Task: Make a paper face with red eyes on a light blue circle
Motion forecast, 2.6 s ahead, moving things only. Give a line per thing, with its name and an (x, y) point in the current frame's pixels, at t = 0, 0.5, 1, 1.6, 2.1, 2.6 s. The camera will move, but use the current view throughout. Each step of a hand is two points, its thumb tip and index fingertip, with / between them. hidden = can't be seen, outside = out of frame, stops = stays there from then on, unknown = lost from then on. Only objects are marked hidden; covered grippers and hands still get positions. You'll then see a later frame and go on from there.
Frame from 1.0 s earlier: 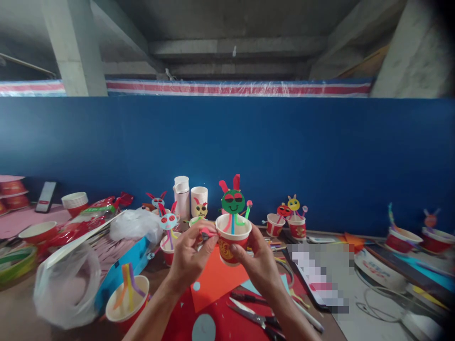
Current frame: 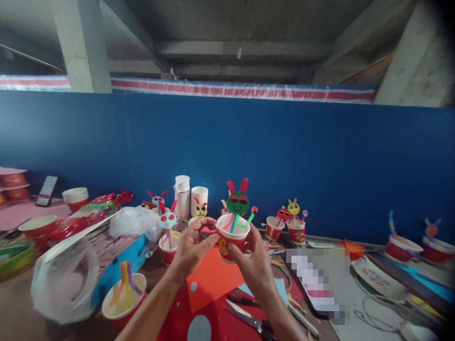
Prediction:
red paper cup with green bunny face: (232, 237) (248, 227) (269, 227) (253, 226) (254, 226) hidden
left hand: (218, 233)/(215, 225) (216, 268)/(217, 259) (210, 284)/(213, 286) (213, 283)/(214, 286) stops
right hand: (230, 241)/(242, 220) (246, 230)/(257, 216) (265, 227)/(275, 221) (251, 226)/(257, 222) (254, 226)/(256, 223) unknown

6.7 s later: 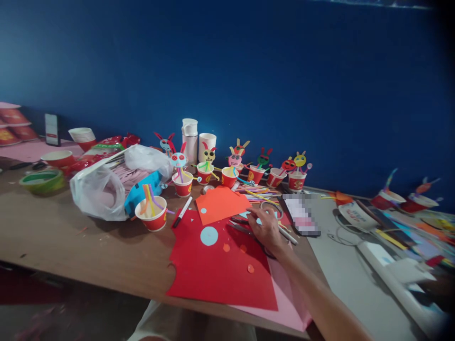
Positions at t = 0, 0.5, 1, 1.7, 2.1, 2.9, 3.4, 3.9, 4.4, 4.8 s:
small orange-red paper circle: (243, 249) (243, 249) (243, 249) (243, 249) (243, 249) (243, 249) (243, 245) (242, 241) (226, 246) (223, 235)
right hand: (250, 216)/(247, 212) (250, 216)/(247, 214) (247, 218)/(244, 218) (246, 245)/(242, 244) (247, 246)/(245, 247) (246, 249)/(243, 249) (249, 250)/(248, 251) (247, 243)/(245, 245) (239, 251)/(233, 252) (239, 237)/(235, 238)

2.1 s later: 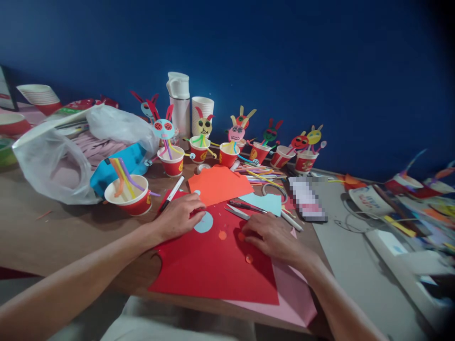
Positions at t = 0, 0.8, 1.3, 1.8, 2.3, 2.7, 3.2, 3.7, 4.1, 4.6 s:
small orange-red paper circle: (242, 236) (242, 236) (242, 234) (241, 231) (221, 238) (218, 224) (207, 210) (206, 207) (208, 211) hidden
small orange-red paper circle: (223, 235) (223, 235) (223, 235) (223, 235) (223, 235) (223, 235) (226, 232) (229, 229) (232, 227) (235, 229)
left hand: (203, 212)/(206, 211) (204, 214)/(207, 217) (206, 214)/(207, 218) (217, 222)/(217, 231) (222, 235)/(217, 240) (216, 221)/(215, 227) (207, 210)/(204, 216) (206, 205)/(201, 214) (208, 208)/(202, 218) (212, 218)/(210, 224)
right hand: (246, 235)/(244, 235) (244, 238)/(241, 237) (247, 239)/(247, 240) (248, 234)/(245, 236) (237, 244)/(230, 245) (238, 226)/(233, 227) (225, 237)/(223, 235) (225, 236)/(222, 236) (236, 222)/(233, 230) (238, 224)/(236, 231)

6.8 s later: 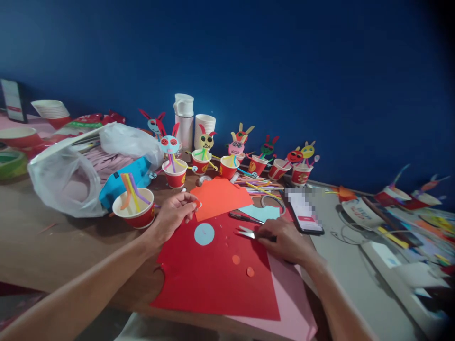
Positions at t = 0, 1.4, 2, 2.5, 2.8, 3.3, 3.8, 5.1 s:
black-handled scissors: (255, 235) (262, 243) stops
small light blue paper circle: (199, 204) (199, 204) (199, 204) (247, 216) (254, 213) (244, 218) (231, 223) hidden
small orange-red paper circle: (199, 205) hidden hidden hidden hidden hidden (201, 215) (199, 229)
small orange-red paper circle: hidden hidden hidden hidden hidden hidden (211, 211) (208, 229)
left hand: (199, 204)/(196, 203) (205, 235)/(207, 238) (203, 240)/(204, 242) (205, 238)/(207, 241) (205, 235)/(209, 237) (203, 228)/(207, 230) (201, 212)/(200, 215) (200, 241)/(202, 242)
right hand: (261, 235)/(260, 235) (221, 200)/(220, 201) (202, 205)/(202, 205) (236, 214)/(233, 217) (240, 209)/(237, 213) (209, 211)/(207, 209) (217, 210)/(218, 211) (216, 225)/(212, 228)

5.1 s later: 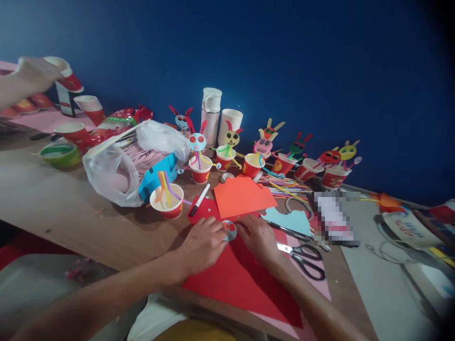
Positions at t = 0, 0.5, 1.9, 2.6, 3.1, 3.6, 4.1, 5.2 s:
left hand: (226, 239)/(227, 239) (225, 255)/(227, 238) (225, 249)/(228, 230) (230, 234)/(230, 235) unknown
right hand: (240, 225)/(236, 227) (245, 235)/(233, 228) (240, 235)/(233, 231) stops

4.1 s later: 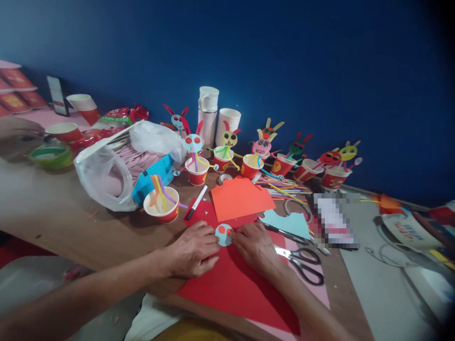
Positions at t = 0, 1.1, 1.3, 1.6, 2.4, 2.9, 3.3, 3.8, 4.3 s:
left hand: (217, 257)/(215, 257) (225, 262)/(231, 243) stops
right hand: (236, 238)/(231, 235) (235, 237)/(231, 236) (235, 238)/(231, 238) (235, 238)/(232, 237) (238, 238)/(231, 236) (237, 239)/(232, 238) (237, 239)/(231, 237) (236, 238)/(233, 239) (261, 224)/(257, 224)

